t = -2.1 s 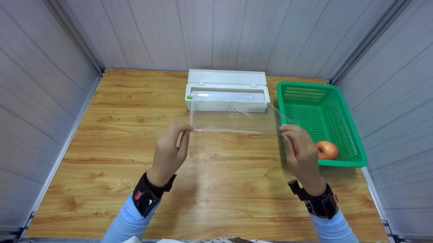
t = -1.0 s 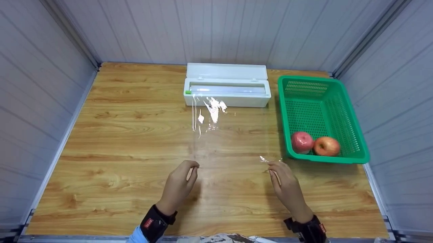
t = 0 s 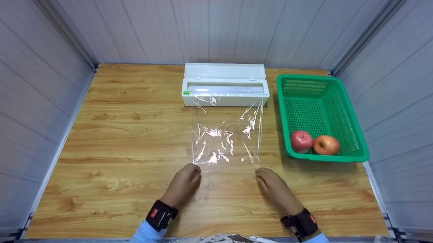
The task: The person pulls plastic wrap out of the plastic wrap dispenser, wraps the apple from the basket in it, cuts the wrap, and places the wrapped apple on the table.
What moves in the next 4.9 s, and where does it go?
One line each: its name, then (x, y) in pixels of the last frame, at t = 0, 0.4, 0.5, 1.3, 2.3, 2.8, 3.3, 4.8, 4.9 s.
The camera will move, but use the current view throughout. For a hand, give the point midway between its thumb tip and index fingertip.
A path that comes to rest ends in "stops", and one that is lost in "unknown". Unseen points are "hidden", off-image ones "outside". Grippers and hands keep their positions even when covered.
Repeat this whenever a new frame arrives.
orange-red apple: (326, 145) (326, 145) (326, 145) (326, 145) (324, 145) (324, 145) (324, 144) (273, 152) (266, 154)
right hand: (254, 175) (254, 179) (254, 180) (264, 178) (322, 138) (322, 138) (325, 138) (274, 147) (267, 149)

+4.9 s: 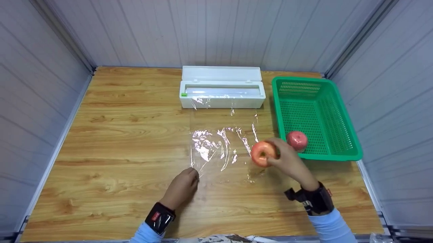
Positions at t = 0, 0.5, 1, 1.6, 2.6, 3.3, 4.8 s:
clear plastic wrap sheet: (224, 139) (224, 139) (224, 139) (224, 138) (225, 139) (225, 136) (225, 129)
orange-red apple: (263, 154) (237, 163) (231, 165) (232, 164) (232, 164) (232, 164) (230, 147)
left hand: (195, 178) (195, 178) (195, 178) (195, 178) (196, 178) (195, 172) (192, 148)
right hand: (264, 149) (236, 156) (230, 157) (243, 157) (255, 172) (257, 168) (255, 146)

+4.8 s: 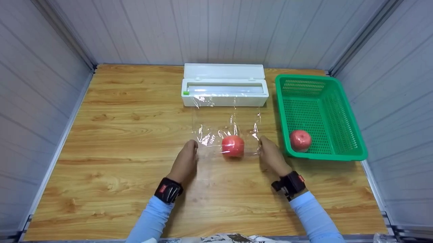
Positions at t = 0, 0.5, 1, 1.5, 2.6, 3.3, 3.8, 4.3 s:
clear plastic wrap sheet: (227, 128) (228, 126) (228, 123) (228, 122) (226, 121) (227, 122) (212, 120) (212, 120)
orange-red apple: (233, 146) (233, 142) (232, 137) (232, 134) (228, 131) stops
left hand: (194, 147) (197, 140) (194, 135) (196, 126) (195, 120) (195, 118) (186, 106) (184, 95)
right hand: (258, 145) (260, 137) (257, 130) (256, 126) (254, 123) (255, 120) (241, 106) (215, 98)

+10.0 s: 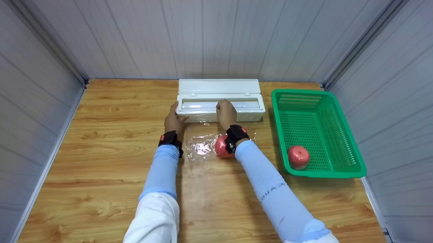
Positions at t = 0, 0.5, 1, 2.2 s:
right hand: (215, 108) (218, 108) (231, 107) (247, 107)

